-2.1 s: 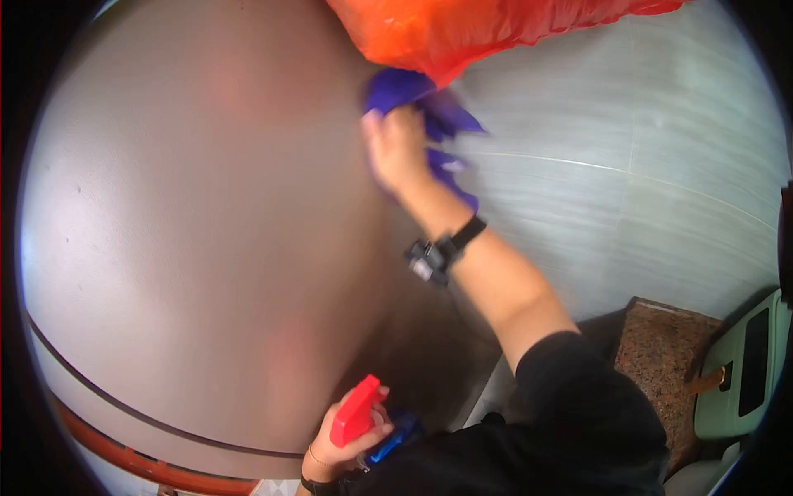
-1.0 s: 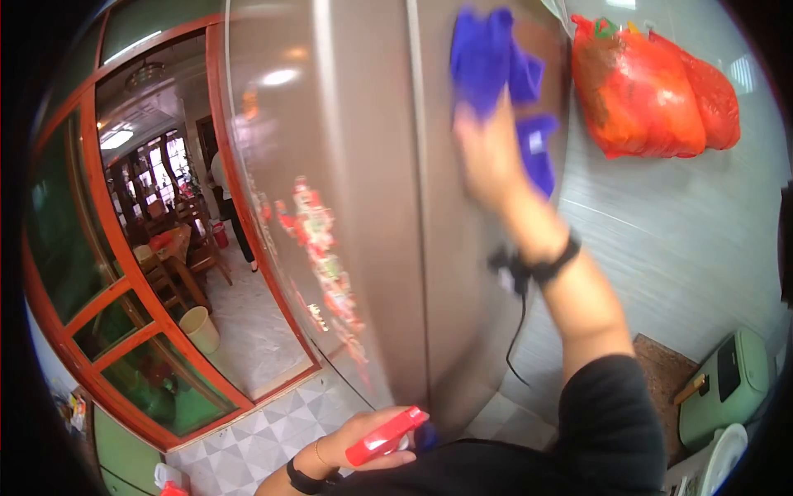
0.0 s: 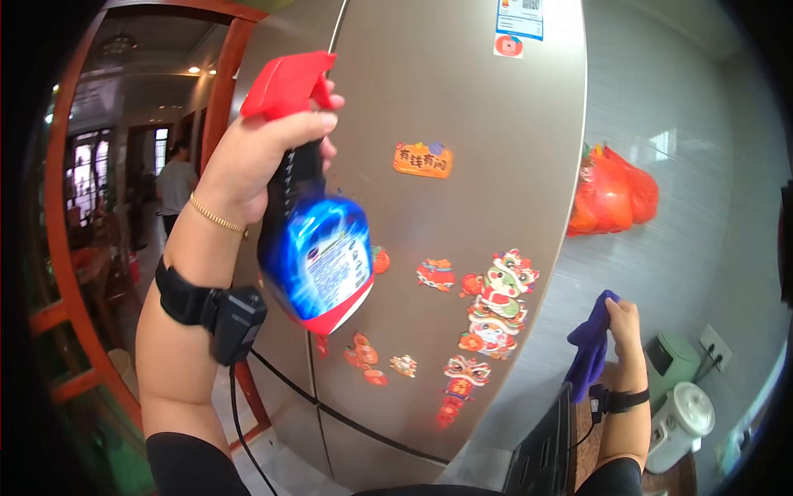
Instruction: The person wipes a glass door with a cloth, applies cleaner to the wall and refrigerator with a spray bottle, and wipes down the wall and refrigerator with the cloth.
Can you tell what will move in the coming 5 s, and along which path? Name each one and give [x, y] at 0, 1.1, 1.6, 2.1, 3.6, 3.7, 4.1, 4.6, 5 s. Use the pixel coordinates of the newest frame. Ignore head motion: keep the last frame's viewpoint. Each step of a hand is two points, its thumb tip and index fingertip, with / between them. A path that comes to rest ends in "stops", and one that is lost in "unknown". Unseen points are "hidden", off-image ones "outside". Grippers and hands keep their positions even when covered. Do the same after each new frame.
purple cloth: [592, 341] [501, 205] hidden hidden hidden [278, 206] [293, 355] [325, 490] outside
blue spray bottle with red nozzle: [310, 223] [240, 392] hidden hidden hidden [152, 376] [163, 383] [236, 394] [274, 430]
left hand: [333, 116]/[334, 90] [247, 396]/[261, 369] unknown
right hand: [607, 296]/[605, 311] [467, 138]/[506, 122] unknown

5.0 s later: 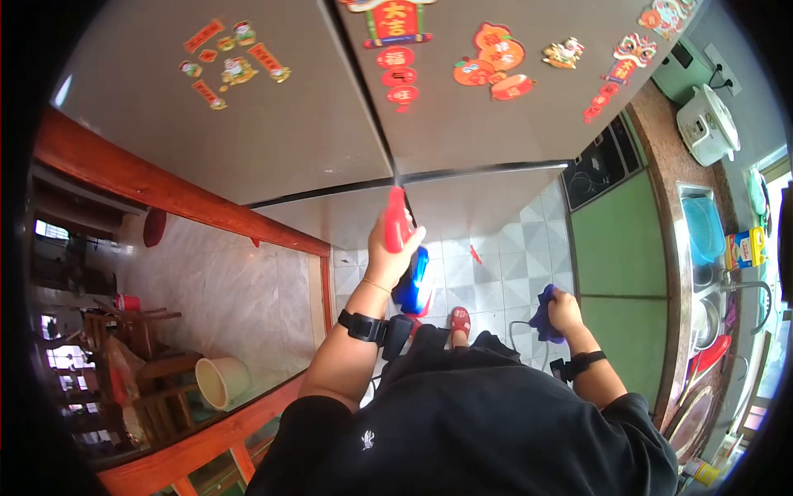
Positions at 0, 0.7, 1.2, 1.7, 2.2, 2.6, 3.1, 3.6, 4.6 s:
purple cloth: [545, 314] [564, 320] [571, 343] [563, 337] [567, 352] [549, 322] [538, 319] [501, 333] [467, 356]
blue spray bottle with red nozzle: [409, 264] [503, 247] [475, 287] [472, 292] [460, 289] [400, 283] [394, 303] [391, 293] [272, 294]
left hand: [422, 233]/[411, 211] [511, 220]/[501, 191] [480, 252]/[472, 238] [487, 268]/[481, 255] [464, 259]/[456, 253] [384, 257]/[369, 255] [373, 270]/[366, 273] [399, 268]/[388, 257] [277, 251]/[262, 237]
right hand: [554, 298]/[551, 293] [577, 310]/[573, 304] [587, 337]/[585, 327] [585, 332]/[582, 328] [584, 342]/[580, 339] [573, 316]/[569, 313] [560, 307]/[555, 305] [523, 322]/[518, 320] [492, 348]/[491, 344]

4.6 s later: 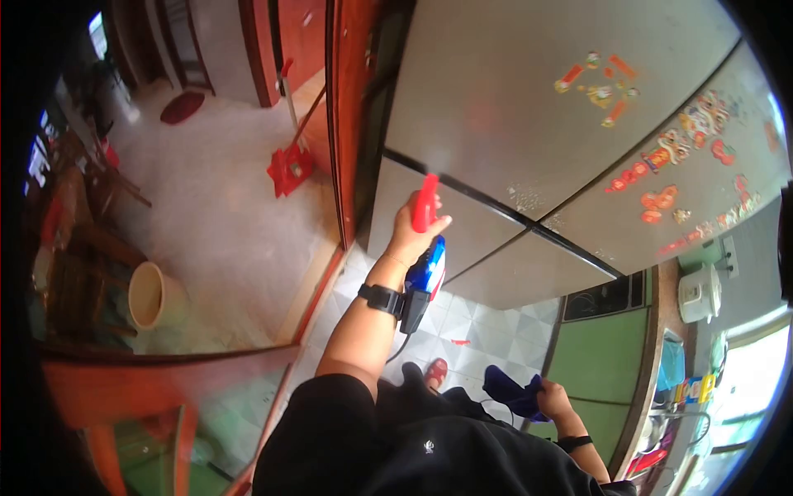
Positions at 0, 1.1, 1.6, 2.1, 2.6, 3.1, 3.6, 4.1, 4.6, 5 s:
purple cloth: [513, 392] [563, 486] outside [611, 480] [622, 411] [625, 332] [643, 305] [655, 297] [641, 289] [644, 282]
blue spray bottle with red nozzle: [428, 252] [664, 417] [658, 479] [660, 479] [656, 477] [682, 378] [689, 324] [696, 304] [691, 271] [704, 260]
left hand: [450, 216]/[437, 193] [664, 407]/[673, 390] [653, 484]/[673, 469] [633, 480]/[646, 474] [625, 407]/[626, 402] [625, 328]/[626, 323] [643, 301]/[643, 296] [654, 291]/[655, 286] [641, 287]/[640, 281] [643, 279]/[642, 274]
right hand: [542, 388]/[539, 385] [562, 493]/[562, 487] outside [623, 477]/[623, 473] [662, 470]/[670, 478] [690, 361]/[692, 361] [703, 321]/[703, 322] [700, 288]/[702, 286] [703, 255]/[705, 255] [720, 248]/[722, 250]

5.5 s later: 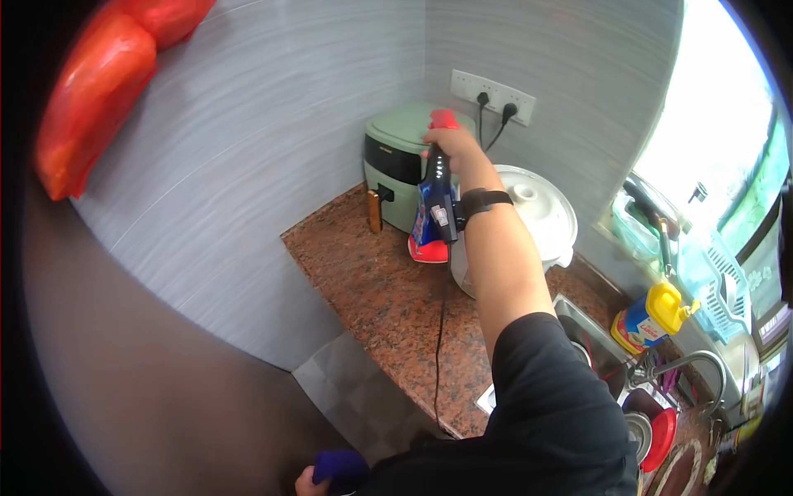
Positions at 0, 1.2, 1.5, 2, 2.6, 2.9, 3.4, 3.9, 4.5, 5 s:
purple cloth: [338, 469] [376, 407] [444, 253] [448, 234] [416, 247] [393, 327] [384, 374] [369, 418] outside outside
blue spray bottle with red nozzle: [431, 205] [577, 324] [558, 310] [558, 304] [565, 320] [572, 295] [570, 315] [539, 348] [466, 422] outside
white slow cooker with lid: [530, 223] [530, 223] [530, 223] [508, 230] [497, 239] stops
left hand: [329, 477]/[322, 467] [348, 353]/[364, 336] [444, 192]/[448, 206] [451, 190]/[456, 192] [411, 210]/[420, 210] [386, 277]/[390, 277] [367, 325]/[373, 324] [348, 371]/[354, 367] [368, 483]/[372, 479] outside
right hand: [422, 133]/[428, 123] [602, 262]/[605, 260] [585, 255]/[584, 250] [575, 253]/[572, 243] [576, 269]/[575, 260] [575, 245]/[575, 236] [608, 270]/[610, 272] [561, 284]/[564, 290] [438, 369]/[442, 364] [514, 488]/[522, 473]

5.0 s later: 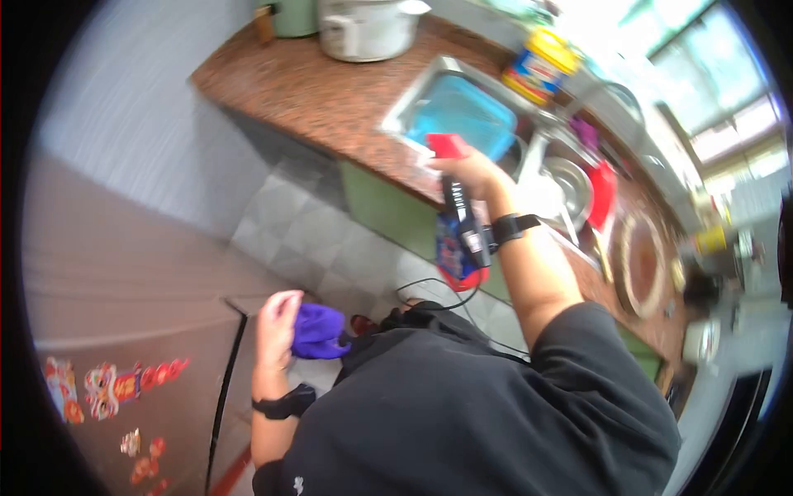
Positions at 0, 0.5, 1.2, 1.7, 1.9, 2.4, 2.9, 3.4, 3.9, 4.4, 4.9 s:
purple cloth: [317, 331] [394, 353] [444, 369] [445, 409] [439, 463] outside hidden hidden hidden [204, 435] [222, 393]
blue spray bottle with red nozzle: [457, 229] [627, 281] [667, 298] stops
left hand: [297, 295]/[300, 291] [379, 348]/[373, 320] [423, 385]/[428, 351] [429, 420]/[418, 395] [421, 475]/[404, 463] outside unknown
right hand: [426, 161]/[433, 153] [673, 257]/[680, 250] [697, 284]/[706, 285] [614, 278]/[616, 269] [442, 406]/[429, 389] outside unknown

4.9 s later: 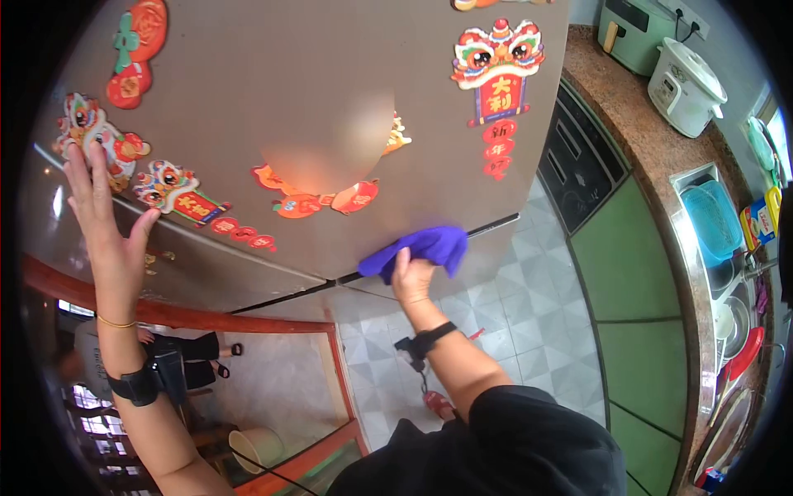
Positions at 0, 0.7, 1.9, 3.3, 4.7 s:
purple cloth: [419, 250] [415, 183] [315, 186] [517, 433] [313, 356]
left hand: [137, 196]/[97, 137] [198, 381]/[172, 349] [274, 459]/[260, 444] [493, 438]/[504, 416] [298, 349]/[299, 334]
right hand: [398, 244]/[421, 227] [375, 173]/[381, 162] [297, 217]/[303, 198] [675, 416]/[680, 408] [374, 354]/[372, 326]

